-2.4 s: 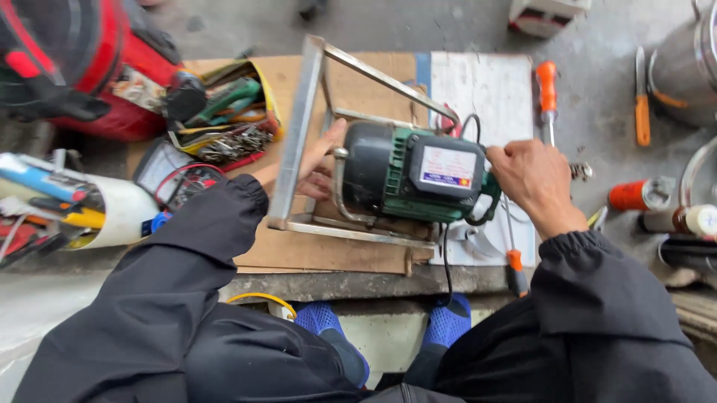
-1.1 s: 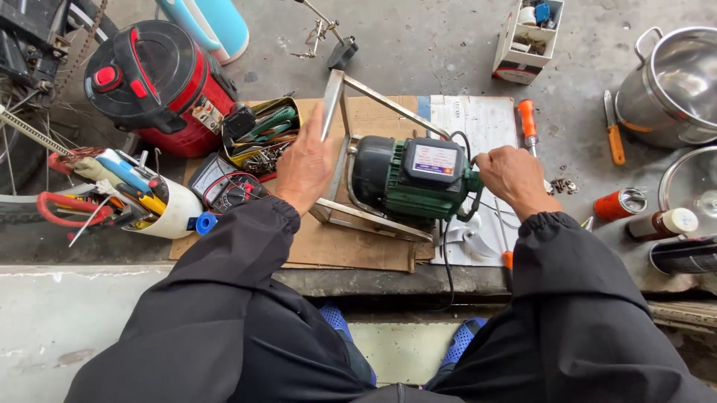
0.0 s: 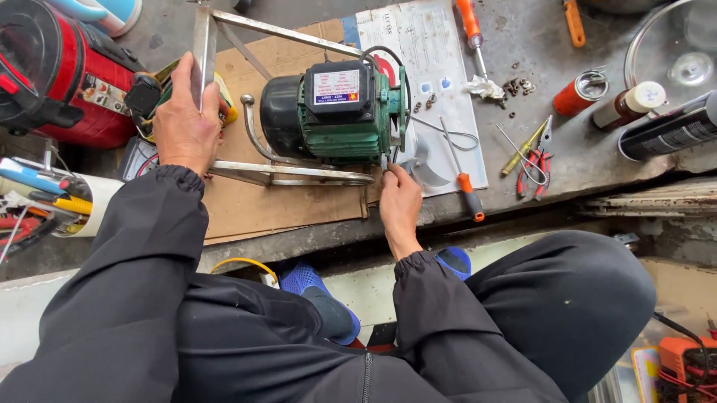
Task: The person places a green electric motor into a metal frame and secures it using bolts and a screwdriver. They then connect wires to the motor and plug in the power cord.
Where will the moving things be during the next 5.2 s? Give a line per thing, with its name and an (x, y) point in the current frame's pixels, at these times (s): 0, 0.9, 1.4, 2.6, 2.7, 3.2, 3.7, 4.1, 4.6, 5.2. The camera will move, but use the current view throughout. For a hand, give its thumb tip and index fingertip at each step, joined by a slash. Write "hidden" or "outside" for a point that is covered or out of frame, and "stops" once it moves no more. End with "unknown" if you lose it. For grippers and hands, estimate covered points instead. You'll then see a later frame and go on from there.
metal frame stand: (258, 106) (272, 113) (274, 116) (261, 114) (261, 112) (259, 113) (259, 115) (261, 113) (260, 108) (260, 102)
left hand: (210, 90)/(189, 59) (261, 102)/(239, 108) (261, 105)/(244, 107) (249, 109)/(240, 117) (248, 109)/(239, 118) (246, 110)/(239, 122) (248, 112)/(241, 103) (249, 109)/(240, 110) (252, 112)/(243, 103) (252, 112)/(245, 90)
right hand: (389, 175)/(386, 167) (397, 167)/(392, 166) (404, 110)/(409, 137) (399, 99)/(405, 132) (398, 97)/(403, 131) (395, 100)/(406, 133) (397, 100)/(405, 135) (397, 97)/(411, 133) (558, 108)/(551, 107) (441, 108)/(438, 98)

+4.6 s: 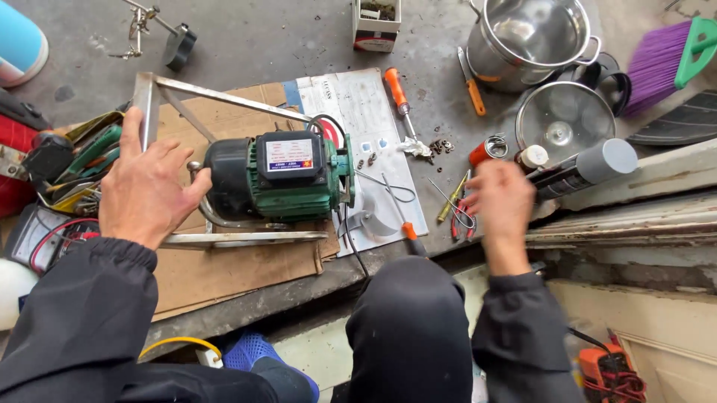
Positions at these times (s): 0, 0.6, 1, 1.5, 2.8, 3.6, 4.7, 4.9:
crumpled white rag: (413, 148) (413, 148) (413, 148) (413, 148) (413, 148) (426, 147) (398, 122) (398, 122)
left hand: (199, 171)/(187, 161) (199, 171)/(191, 148) (200, 171)/(190, 147) (197, 170)/(189, 145) (199, 170)/(187, 148) (195, 168)/(185, 146) (203, 170)/(191, 149) (203, 169)/(191, 148)
right hand: (484, 170)/(479, 168) (383, 160)/(379, 151) (391, 153)/(387, 151) (401, 156)/(397, 153) (390, 160)/(390, 158) (418, 175)/(422, 164) (464, 137)/(455, 136) (459, 140)/(451, 140)

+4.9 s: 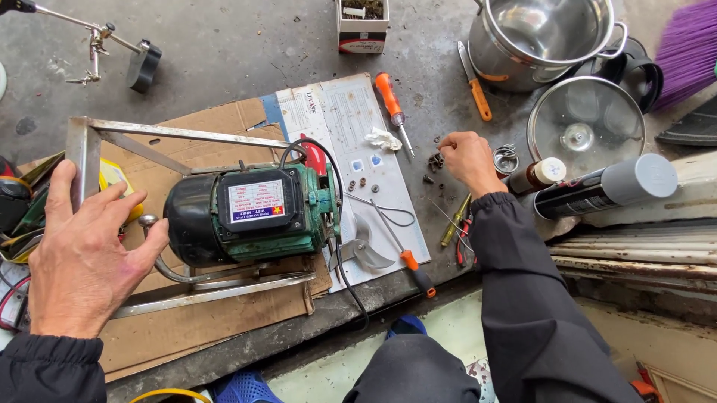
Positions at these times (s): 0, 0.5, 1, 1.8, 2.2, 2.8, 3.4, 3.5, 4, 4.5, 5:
green electric motor: (249, 215) (249, 213) (254, 217) (256, 223) (250, 222) stops
metal frame stand: (166, 215) (163, 213) (169, 222) (181, 228) (179, 227) (172, 238) stops
left hand: (152, 225)/(135, 202) (152, 224)/(135, 199) (153, 223)/(137, 204) (154, 222)/(139, 212) (158, 222)/(146, 210) (154, 228)/(140, 219) stops
right hand: (450, 152)/(442, 151) (436, 165)/(439, 169) (389, 251)/(383, 237) (337, 255)/(333, 248) (338, 263)/(337, 252) (335, 253)/(333, 246) (330, 247)/(331, 238) (331, 248)/(330, 240) (331, 244)/(328, 239) stops

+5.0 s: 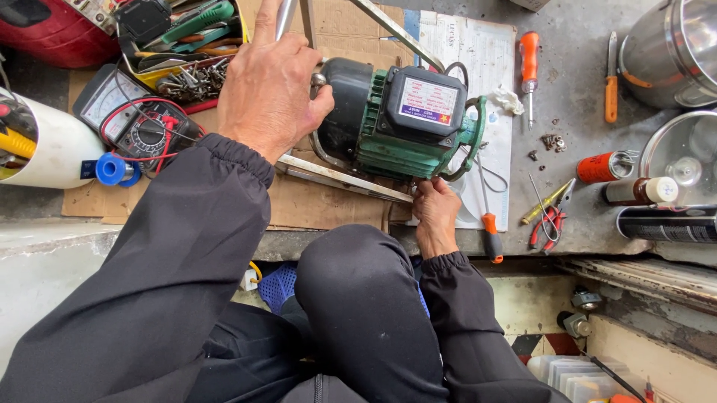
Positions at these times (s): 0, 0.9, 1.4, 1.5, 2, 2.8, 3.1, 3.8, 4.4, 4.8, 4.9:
green electric motor: (401, 121) (405, 120) (407, 118) (404, 118) (400, 120) (391, 112) (395, 113) (374, 116) (370, 110) stops
metal frame stand: (329, 98) (336, 97) (341, 92) (340, 86) (339, 92) (330, 73) (331, 75) (324, 71) (328, 58) stops
left hand: (319, 80)/(311, 63) (324, 79)/(319, 63) (328, 77)/(322, 56) (325, 77)/(314, 62) (324, 73)/(325, 14) (325, 59)/outside (298, 25)/outside outside outside outside outside
right hand: (422, 183)/(422, 180) (436, 182)/(429, 183) (457, 215)/(453, 195) (487, 206)/(481, 191) (553, 134)/(531, 134) (503, 169)/(501, 164) (534, 152)/(537, 154) (486, 154)/(481, 147) (458, 124)/(452, 120) (446, 99)/(442, 99) (448, 96)/(444, 97)

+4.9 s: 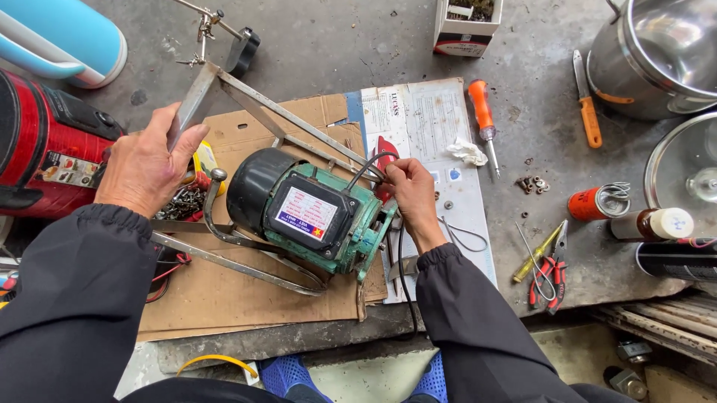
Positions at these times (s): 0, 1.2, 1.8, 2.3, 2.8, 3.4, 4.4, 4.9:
green electric motor: (306, 210) (313, 211) (296, 246) (280, 271) (280, 271) (276, 271) (282, 274) (281, 279)
metal frame stand: (250, 185) (253, 177) (250, 206) (249, 208) (255, 210) (252, 205) (255, 209) (254, 212)
left hand: (199, 132)/(181, 110) (202, 123)/(179, 126) (213, 135)/(199, 128) (235, 155)/(227, 120) (237, 153)/(227, 125) (227, 136)/(215, 123) (223, 140)/(211, 127) (227, 142)/(212, 132)
right hand: (390, 169)/(386, 170) (371, 155)/(373, 181) (364, 200)/(361, 221) (358, 250)/(347, 267) (513, 303)/(493, 284) (477, 185)/(476, 195) (464, 167)/(470, 149) (482, 173)/(480, 163)

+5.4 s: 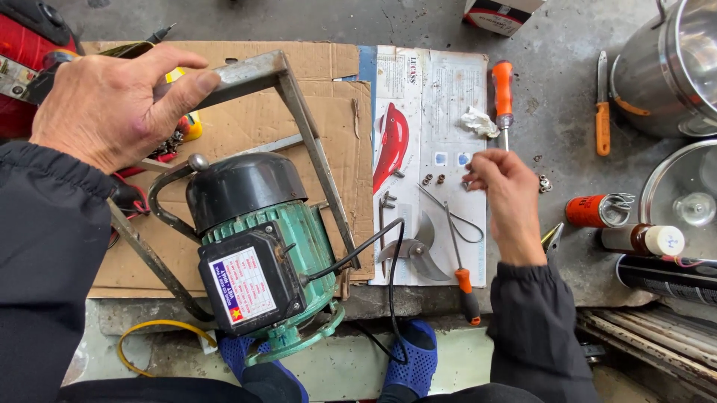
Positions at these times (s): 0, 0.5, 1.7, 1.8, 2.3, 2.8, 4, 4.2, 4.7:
green electric motor: (260, 253) (260, 249) (236, 230) (236, 229) (241, 236) (248, 234) (257, 237) (257, 238) (252, 233)
metal frame stand: (235, 174) (238, 173) (217, 145) (218, 145) (222, 149) (229, 151) (241, 147) (241, 148) (240, 140)
left hand: (207, 79)/(191, 65) (214, 80)/(192, 70) (168, 48)/(161, 65) (168, 50)/(163, 60) (177, 54)/(161, 79) (187, 54)/(165, 80) (193, 49)/(171, 73) (194, 50)/(171, 75) (190, 47)/(166, 78)
right hand: (478, 163)/(476, 157) (388, 213)/(389, 206) (359, 294)/(358, 287) (356, 294)/(356, 289) (353, 282)/(348, 278) (351, 281)/(343, 272) (358, 279)/(350, 267) (360, 280)/(352, 268) (367, 297)/(371, 287)

